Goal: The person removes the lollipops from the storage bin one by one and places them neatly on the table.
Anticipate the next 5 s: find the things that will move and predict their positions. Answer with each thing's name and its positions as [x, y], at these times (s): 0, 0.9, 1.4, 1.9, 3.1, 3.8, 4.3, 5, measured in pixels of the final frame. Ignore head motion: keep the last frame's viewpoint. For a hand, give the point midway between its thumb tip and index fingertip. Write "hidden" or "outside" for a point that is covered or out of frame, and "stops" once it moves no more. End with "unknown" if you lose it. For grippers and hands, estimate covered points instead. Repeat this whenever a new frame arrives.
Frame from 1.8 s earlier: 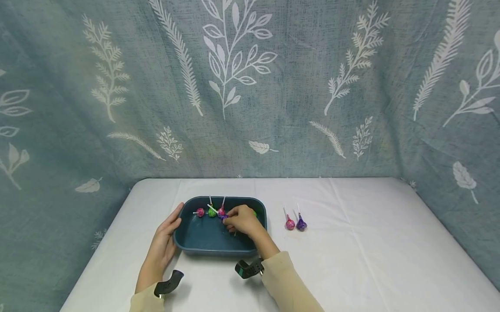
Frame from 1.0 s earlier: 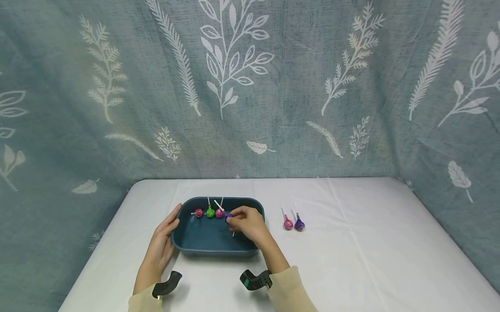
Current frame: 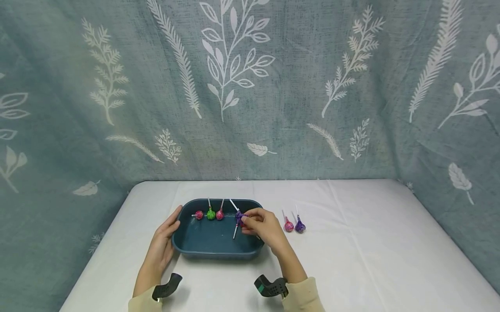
purple lollipop: [241, 216] [264, 209] [285, 205] [307, 209] [309, 225] stops
right hand: [249, 214] [272, 205] [292, 201] [313, 206] [316, 223] [314, 224] [318, 223] [316, 216]

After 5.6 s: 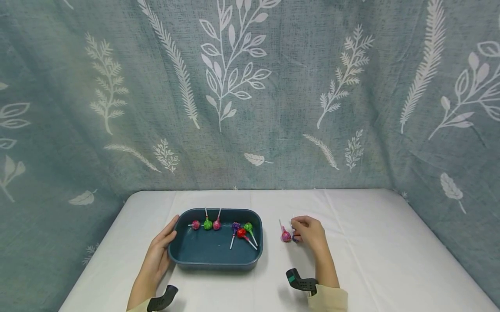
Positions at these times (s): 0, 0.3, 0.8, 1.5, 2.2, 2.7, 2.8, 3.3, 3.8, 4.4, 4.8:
pink lollipop: [216, 224] [216, 224] [216, 224] [216, 224] [216, 224] [216, 225] [216, 225] [216, 225] [214, 232] [217, 234] [219, 235]
right hand: [297, 219] [283, 215] [259, 214] [232, 211] [226, 218] [221, 219] [221, 220] [222, 220] [223, 227] stops

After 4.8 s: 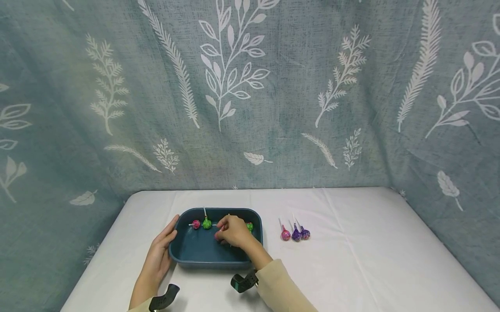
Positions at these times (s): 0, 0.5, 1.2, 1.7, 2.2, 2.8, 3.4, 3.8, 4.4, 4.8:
pink lollipop: [219, 234] [224, 235] [233, 232] [238, 231] [246, 227] [268, 219] [290, 216] [305, 218] [314, 227] [315, 229]
right hand: [224, 229] [232, 229] [239, 223] [243, 223] [251, 220] [272, 212] [293, 209] [310, 211] [319, 221] [319, 224]

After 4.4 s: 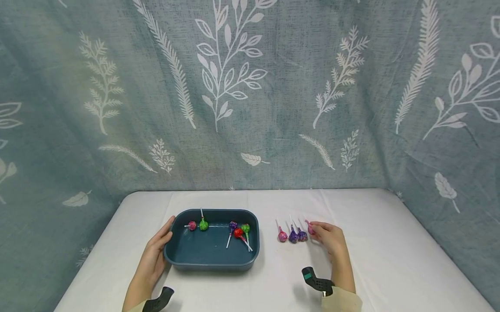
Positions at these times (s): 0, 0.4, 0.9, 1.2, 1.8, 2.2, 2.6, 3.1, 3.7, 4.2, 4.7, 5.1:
right hand: [316, 223] [317, 225] [315, 227] [314, 227] [317, 224] [319, 219] [303, 215] [285, 211] [257, 200] [239, 200] [220, 210] [210, 217]

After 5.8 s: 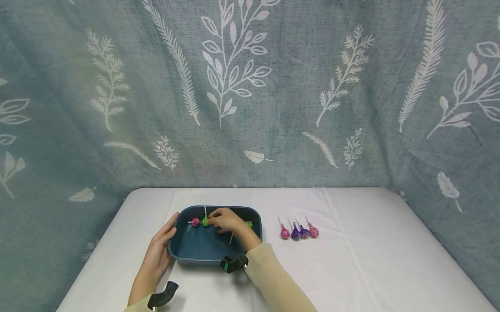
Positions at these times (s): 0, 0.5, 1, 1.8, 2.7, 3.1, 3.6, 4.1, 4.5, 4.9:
green lollipop: [205, 221] [201, 223] [197, 227] [189, 233] [191, 233] [191, 233] [195, 234] [201, 229] [208, 230] [218, 231]
right hand: [214, 217] [213, 218] [209, 220] [200, 232] [204, 224] [203, 224] [204, 224] [208, 221] [214, 223] [225, 224]

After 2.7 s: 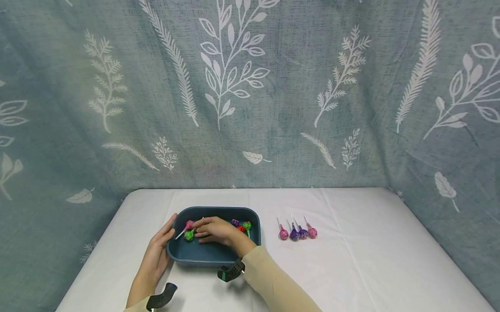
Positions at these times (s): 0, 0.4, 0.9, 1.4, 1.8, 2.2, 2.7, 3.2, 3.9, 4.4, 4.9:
green lollipop: [190, 234] [190, 234] [193, 235] [200, 230] [207, 231] [217, 232] [231, 228] [242, 224] [268, 215] [293, 212] [307, 214]
right hand: [203, 224] [201, 225] [203, 224] [207, 222] [213, 224] [224, 225] [237, 222] [248, 218] [274, 209] [299, 206] [312, 208]

